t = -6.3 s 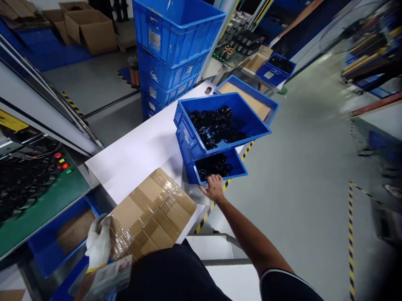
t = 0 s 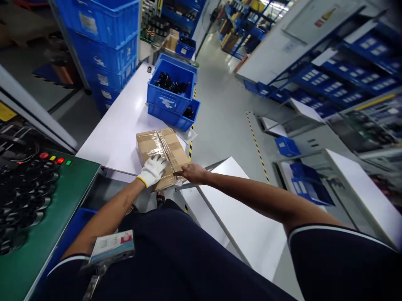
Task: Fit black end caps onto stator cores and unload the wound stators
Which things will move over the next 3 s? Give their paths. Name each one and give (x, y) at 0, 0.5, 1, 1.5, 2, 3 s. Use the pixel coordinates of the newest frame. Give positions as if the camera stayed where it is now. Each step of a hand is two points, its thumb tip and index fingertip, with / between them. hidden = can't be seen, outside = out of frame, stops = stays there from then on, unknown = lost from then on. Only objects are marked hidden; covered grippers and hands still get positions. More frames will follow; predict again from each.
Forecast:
dark-handled scissors: (178, 173) (184, 184) (173, 187) (176, 180) (187, 191) (165, 135)
left hand: (164, 170)/(168, 164) (179, 174)/(174, 171) (179, 172)/(173, 170) (180, 171)/(170, 168) (177, 170)/(166, 171) (178, 166)/(172, 169)
right hand: (186, 175)/(178, 172) (192, 195)/(184, 183) (177, 197)/(173, 185) (179, 192)/(176, 177) (189, 202)/(186, 187) (175, 135)/(167, 137)

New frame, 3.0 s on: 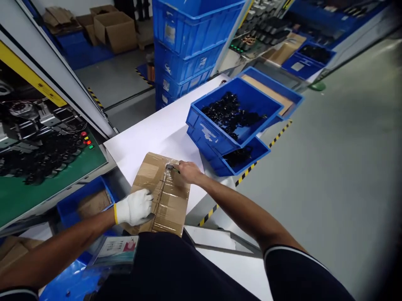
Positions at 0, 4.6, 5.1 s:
taped cardboard box: (160, 195) (152, 186) (154, 184)
dark-handled scissors: (173, 168) (145, 250) (143, 243)
left hand: (154, 216)/(145, 214) (175, 193)/(172, 191) (175, 194)/(167, 194)
right hand: (184, 176)/(176, 171) (130, 262)/(145, 240) (131, 253)/(149, 238)

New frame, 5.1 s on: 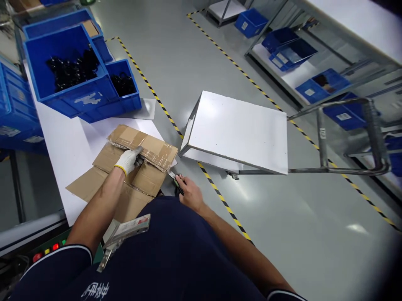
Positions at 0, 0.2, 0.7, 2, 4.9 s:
dark-handled scissors: (177, 182) (175, 178) (172, 179) (161, 173) (161, 174)
left hand: (142, 147)/(141, 155) (143, 145)/(141, 153) (144, 142)/(143, 150) (142, 144)/(142, 152) (150, 147)/(149, 153)
right hand: (181, 193)/(174, 176) (181, 192)/(174, 175) (173, 188)/(167, 172) (161, 184)/(157, 171) (163, 186)/(159, 174)

